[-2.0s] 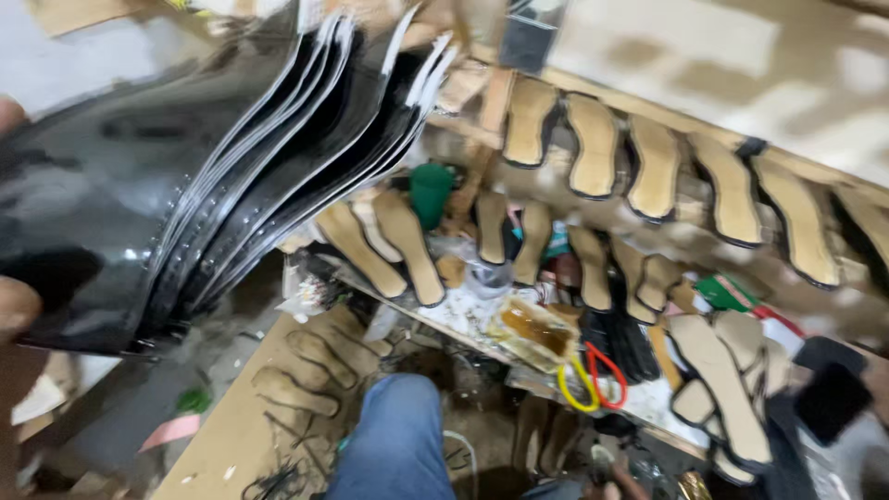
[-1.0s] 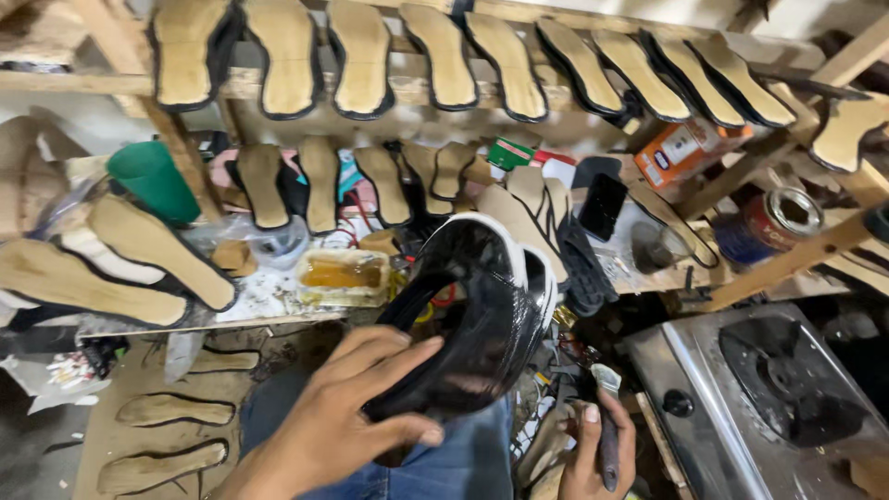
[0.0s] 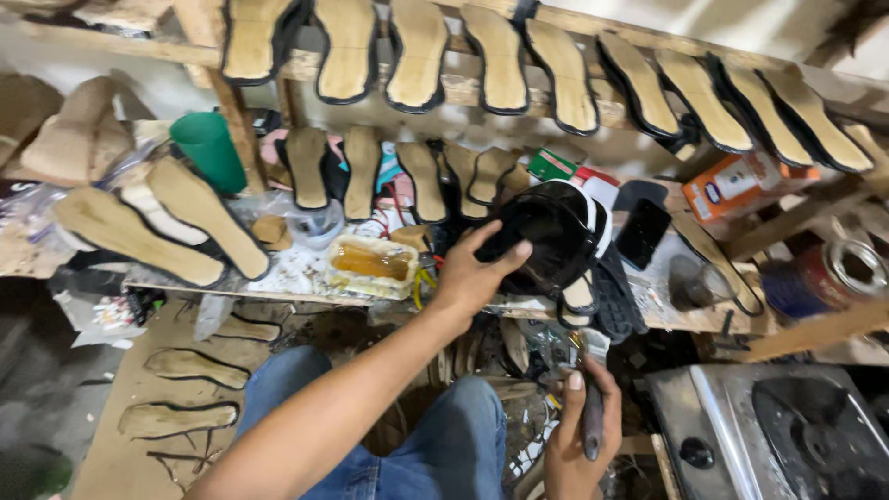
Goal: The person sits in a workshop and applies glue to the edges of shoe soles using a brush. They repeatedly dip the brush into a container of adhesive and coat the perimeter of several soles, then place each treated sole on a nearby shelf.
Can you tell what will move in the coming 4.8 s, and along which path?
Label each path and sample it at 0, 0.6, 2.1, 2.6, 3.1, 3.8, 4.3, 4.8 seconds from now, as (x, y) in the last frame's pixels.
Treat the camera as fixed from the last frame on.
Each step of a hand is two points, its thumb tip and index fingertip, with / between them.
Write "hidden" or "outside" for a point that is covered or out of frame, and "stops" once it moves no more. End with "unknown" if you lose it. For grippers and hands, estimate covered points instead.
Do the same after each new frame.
stack of glossy black shoe uppers: (549, 239) (422, 200) stops
glue brush: (593, 396) (490, 310) hidden hidden hidden (262, 323) (271, 327) (208, 334)
white woven shoe: hidden outside outside outside outside (22, 159) (63, 171) (81, 172)
left hand: (521, 252)/(500, 222) (451, 446)/(465, 359) outside outside outside (76, 194)/outside (51, 235)/outside outside
right hand: (579, 383)/(588, 367) (530, 367)/(503, 297) unknown

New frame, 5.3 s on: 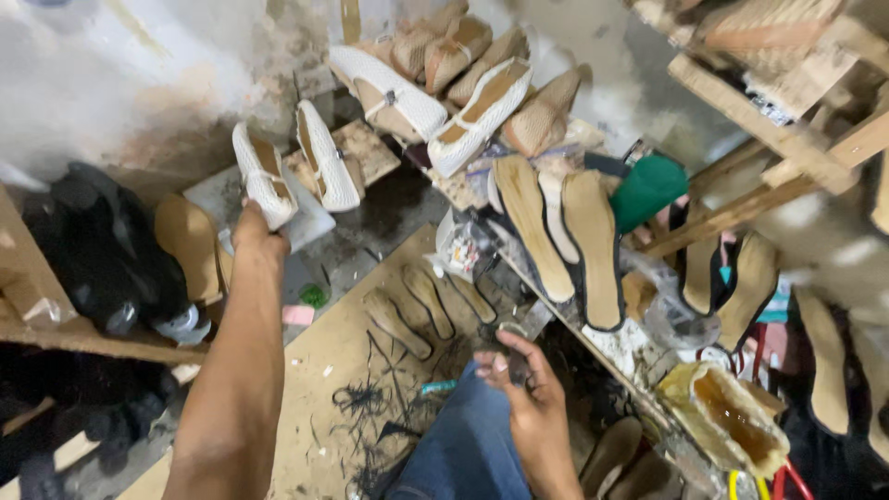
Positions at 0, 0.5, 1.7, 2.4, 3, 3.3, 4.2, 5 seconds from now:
glue brush: (515, 358) (517, 354) (561, 384) (611, 315) (624, 329) (632, 331) (626, 363) (606, 362)
white woven shoe: (264, 175) (265, 173) (588, 145) stops
white woven shoe: (328, 157) (328, 157) (328, 157) (328, 157) (328, 157) (328, 157) (328, 157) (309, 148)
left hand: (246, 189)/(256, 192) (244, 212)/(255, 196) (566, 140)/(573, 135) (562, 139)/(537, 138) (572, 153)/(549, 147) (573, 166)/(544, 144) (401, 171)/(384, 162) (311, 176)/(272, 177)
right hand: (497, 359)/(497, 335) (500, 353)/(501, 334) (547, 386)/(549, 363) (596, 331)/(625, 289) (601, 344)/(639, 307) (623, 352)/(646, 313) (623, 375)/(657, 331) (590, 362)/(607, 329)

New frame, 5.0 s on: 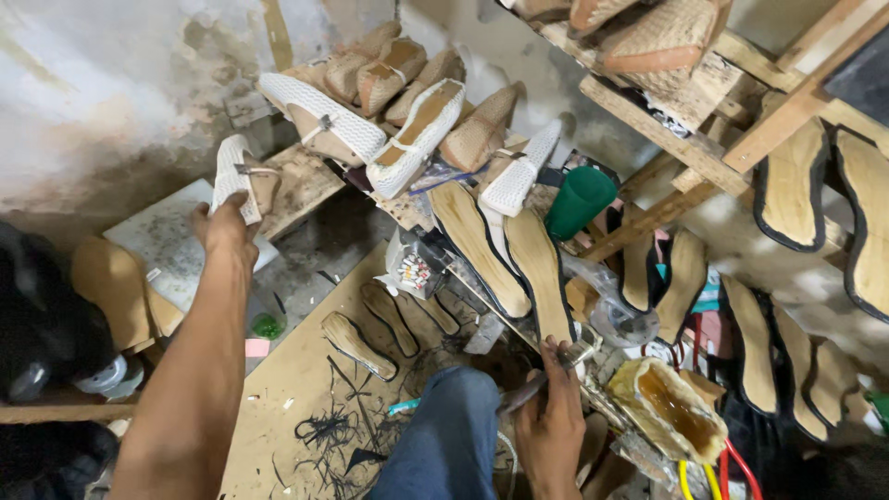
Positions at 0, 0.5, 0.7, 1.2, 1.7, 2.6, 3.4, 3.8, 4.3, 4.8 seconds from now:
glue brush: (549, 378) (522, 375) (547, 385) (557, 419) (608, 466) outside outside (746, 433) (764, 447) (765, 454)
white woven shoe: (239, 178) (355, 137) (456, 119) (505, 130) (502, 140) stops
single black shoe upper with white edge: hidden hidden hidden hidden hidden outside outside (418, 431) (523, 488) (439, 453)
left hand: (243, 208)/(201, 211) (335, 198)/(302, 154) (424, 172)/(395, 131) (501, 161)/(477, 109) (489, 170)/(464, 125) (733, 490)/(738, 455) (530, 450)/(528, 444) (524, 437)/(535, 415) (558, 444)/(565, 412) (578, 438)/(578, 401)
right hand: (535, 379)/(548, 344) (514, 372)/(527, 337) (532, 384)/(550, 352) (551, 428)/(567, 384) (596, 438)/(620, 418) outside outside (716, 429)/(724, 421) (730, 446)/(735, 438) (747, 457)/(754, 442)

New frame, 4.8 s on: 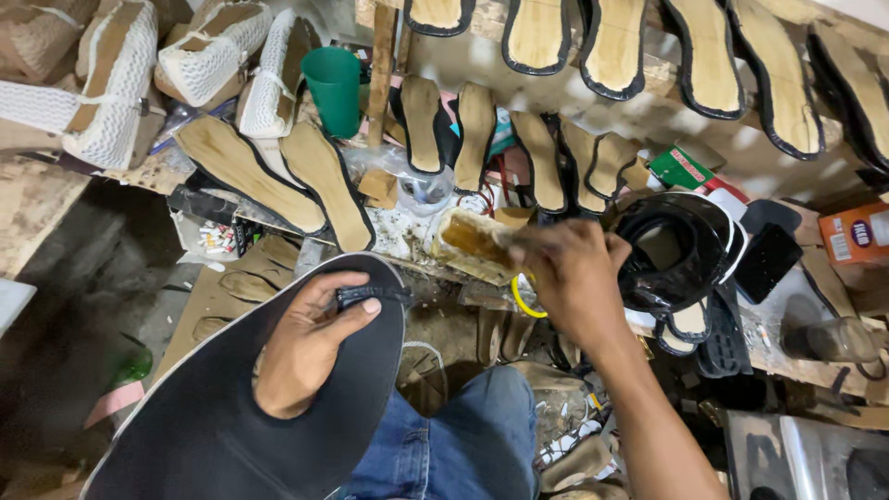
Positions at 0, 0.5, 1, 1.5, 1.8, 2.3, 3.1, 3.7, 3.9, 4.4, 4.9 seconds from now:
glue brush: (535, 243) (564, 287) (532, 350) (561, 341) (525, 359) (525, 240) (538, 295) (528, 308) (539, 331) (523, 327) (515, 316)
single black shoe upper with white edge: (250, 389) (388, 372) (403, 379) (429, 366) (414, 376) (378, 371) (415, 367) (414, 369) (403, 357) (419, 359) (404, 364)
left hand: (388, 308)/(382, 278) (414, 304)/(415, 279) (419, 305)/(429, 283) (419, 303)/(425, 278) (417, 304)/(421, 277) (404, 301)/(389, 263) (425, 312)/(414, 272) (424, 301)/(411, 263) (418, 283)/(396, 251) (431, 318)/(419, 306) (425, 324)/(415, 316)
right hand: (523, 252)/(526, 238) (539, 294)/(539, 289) (497, 330)/(498, 301) (509, 332)/(509, 314) (494, 339)/(496, 319) (501, 253)/(514, 251) (515, 300)/(513, 278) (503, 322)/(502, 303) (503, 333)/(504, 303) (502, 327)/(515, 291) (500, 328)/(490, 315)

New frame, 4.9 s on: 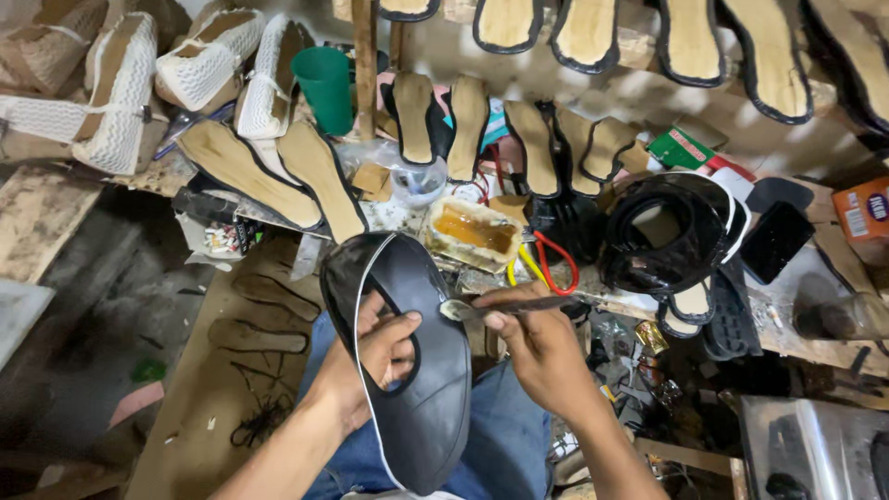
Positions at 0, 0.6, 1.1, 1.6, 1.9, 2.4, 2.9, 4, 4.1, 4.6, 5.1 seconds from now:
glue brush: (507, 307) (514, 301) (512, 198) (561, 231) (563, 242) (518, 287) (521, 311) (536, 296) (537, 296) (546, 279) (533, 299)
single black shoe upper with white edge: (400, 358) (367, 324) (380, 343) (393, 319) (397, 321) (375, 331) (321, 321) (330, 352) (320, 353) (388, 370) (375, 365)
left hand: (420, 319)/(410, 311) (378, 294)/(365, 273) (402, 320)/(395, 297) (411, 303)/(410, 286) (415, 303)/(413, 294) (411, 312)/(419, 309) (358, 286)/(367, 272) (405, 315)/(425, 334) (399, 310)/(422, 325) (410, 316)/(410, 336) (397, 305)/(393, 321)
right hand: (492, 319)/(482, 306) (498, 306)/(493, 305) (499, 217)/(521, 221) (548, 232)/(558, 244) (542, 247)/(537, 263) (500, 297)/(490, 283) (508, 319)/(501, 317) (519, 305)/(505, 288) (518, 309)/(509, 293) (526, 284)/(518, 282) (505, 314)/(499, 317)

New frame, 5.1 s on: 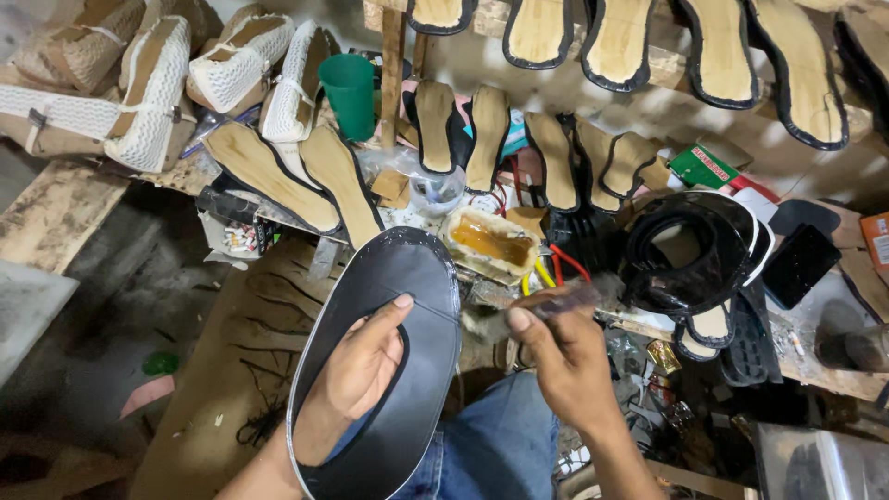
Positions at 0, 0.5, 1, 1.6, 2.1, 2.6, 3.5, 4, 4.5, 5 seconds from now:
glue brush: (542, 306) (542, 258) (541, 307) (548, 265) (521, 342) (497, 319) (492, 358) (507, 339) (490, 291) hidden
single black shoe upper with white edge: (378, 364) (369, 360) (391, 356) (385, 355) (385, 342) (415, 295) (396, 293) (362, 289) (393, 276) (432, 286)
left hand: (403, 305)/(398, 320) (409, 312)/(414, 320) (422, 311)/(420, 328) (427, 319)/(419, 335) (405, 288)/(397, 323) (426, 305)/(402, 275) (383, 293)/(400, 273) (379, 294)/(361, 267) (350, 306)/(351, 284) (5, 361)/(19, 354)
right hand: (513, 319)/(506, 322) (523, 266)/(531, 263) (514, 312)/(507, 300) (528, 274)/(531, 268) (495, 350)/(492, 338) (472, 351)/(495, 297) (472, 379)/(470, 373) (488, 348)/(475, 327) (450, 346)/(498, 269) (496, 305)/(546, 235)

